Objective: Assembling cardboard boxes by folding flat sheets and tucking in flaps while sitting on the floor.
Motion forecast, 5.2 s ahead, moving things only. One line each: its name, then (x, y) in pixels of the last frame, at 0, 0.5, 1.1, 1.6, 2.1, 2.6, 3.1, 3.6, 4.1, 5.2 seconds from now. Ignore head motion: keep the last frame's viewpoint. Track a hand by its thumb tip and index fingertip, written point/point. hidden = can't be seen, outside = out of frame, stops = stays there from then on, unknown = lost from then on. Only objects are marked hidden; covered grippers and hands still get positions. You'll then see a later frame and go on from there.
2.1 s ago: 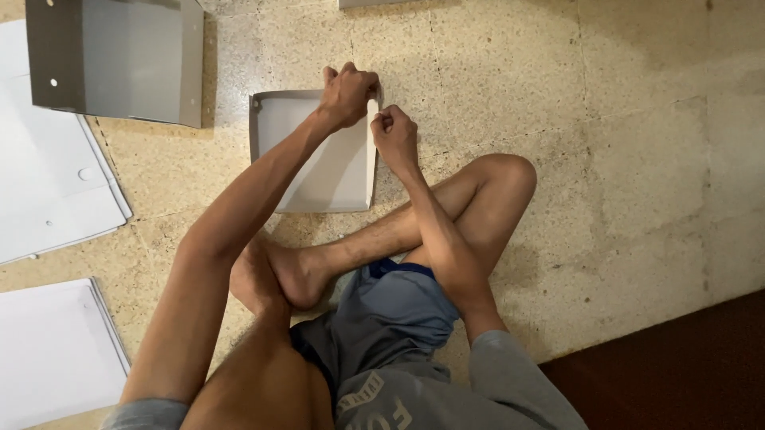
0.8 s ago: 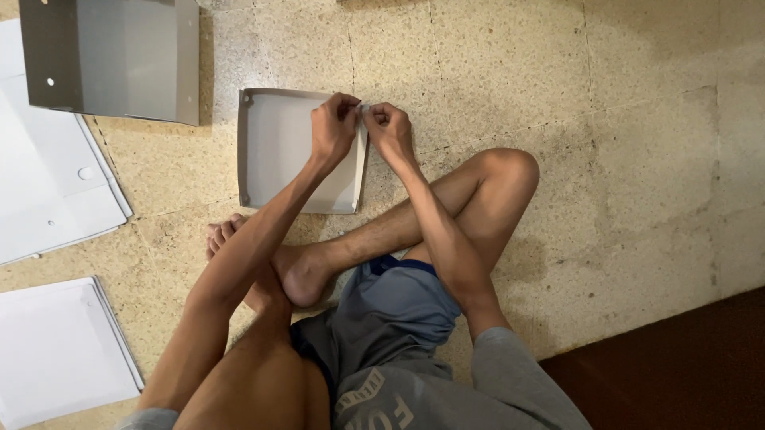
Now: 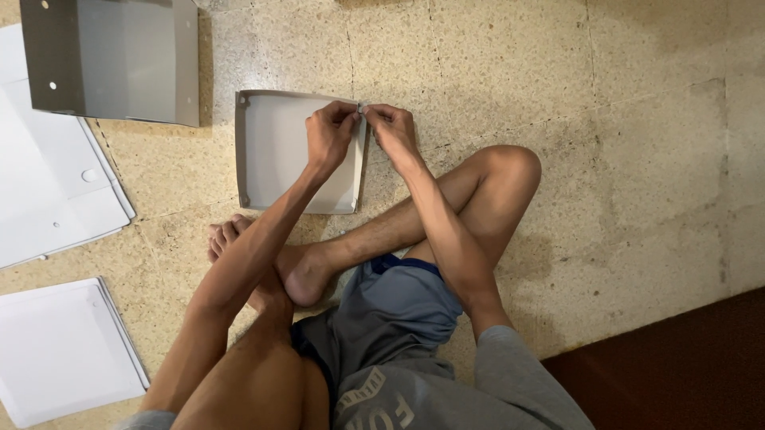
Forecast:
shallow white and grey cardboard lid: (299, 153) (294, 152) (315, 114) (299, 93) (298, 91) (296, 85) (293, 82) (289, 79) (299, 74) (312, 106)
left hand: (359, 117)/(360, 110) (354, 120)/(360, 112) (390, 147)/(390, 146) (366, 144)/(364, 140) (275, 169)/(262, 152) (266, 149)/(265, 144) (257, 151)/(248, 128) (260, 148)/(257, 139) (259, 145)/(237, 116) (262, 161)/(256, 148)
right hand: (366, 109)/(361, 113) (363, 107)/(354, 122) (391, 104)/(389, 112) (373, 123)/(366, 98) (366, 151)/(360, 138) (366, 133)/(362, 129) (363, 133)/(358, 109) (363, 128)/(358, 127) (365, 130)/(362, 132) (367, 150)/(375, 153)

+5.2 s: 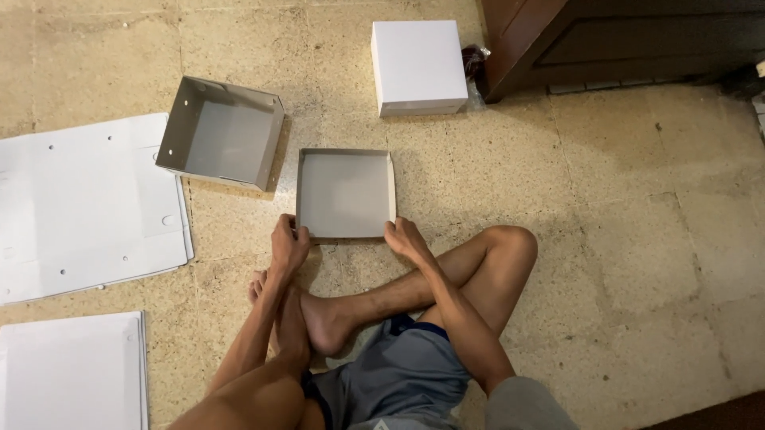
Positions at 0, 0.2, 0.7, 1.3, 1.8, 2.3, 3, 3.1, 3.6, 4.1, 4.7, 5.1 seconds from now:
shallow white and grey cardboard lid: (345, 193) (342, 194) (347, 186) (333, 180) (336, 170) (334, 164) (332, 166) (332, 166) (332, 168) (336, 177) (328, 209) (290, 190)
left hand: (301, 230)/(298, 221) (300, 231)/(297, 216) (301, 216)/(287, 199) (310, 218)/(290, 194) (315, 230)/(313, 211) (299, 215)/(301, 206) (300, 216)/(291, 192) (300, 217)/(292, 192) (299, 217)/(291, 192) (303, 217)/(284, 188) (273, 221)/(275, 204) (231, 196)/(239, 194)
right hand: (384, 228)/(389, 236) (380, 232)/(383, 240) (381, 225)/(387, 226) (381, 212)/(376, 205) (388, 203)/(385, 198) (384, 199)/(382, 200) (382, 199)/(381, 203) (383, 200)/(382, 203) (379, 201)/(379, 203) (386, 209)/(383, 207) (408, 197)/(401, 209) (351, 206)/(365, 181)

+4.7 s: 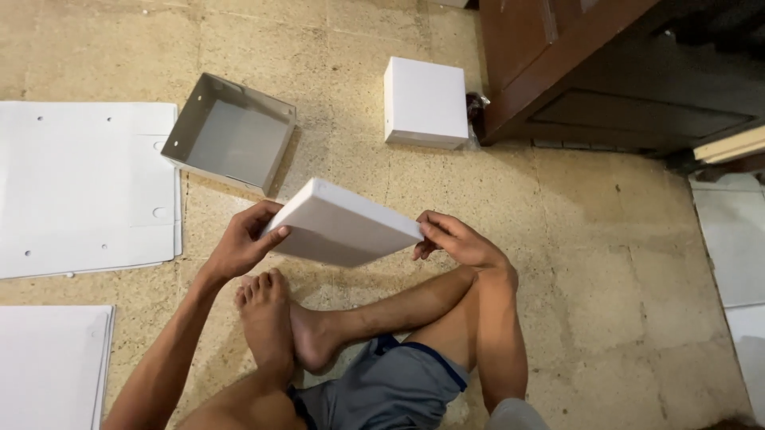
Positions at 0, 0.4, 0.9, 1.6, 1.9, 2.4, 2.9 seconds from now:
shallow white and grey cardboard lid: (344, 225) (305, 201) (336, 211) (342, 223) (290, 196) (243, 189) (244, 193)
deep grey cardboard box base with holes: (231, 134) (231, 134) (231, 134) (231, 195) (165, 208) stops
left hand: (287, 230)/(290, 213) (247, 200)/(252, 198) (247, 179)/(254, 169) (284, 239)/(289, 226) (245, 215)/(242, 211) (195, 205)/(193, 206) (197, 212)/(198, 211)
right hand: (425, 222)/(415, 233) (369, 224)/(377, 201) (384, 229)/(382, 220) (388, 234)/(383, 227) (341, 199)/(339, 195) (294, 193)/(302, 184) (297, 205)/(306, 192)

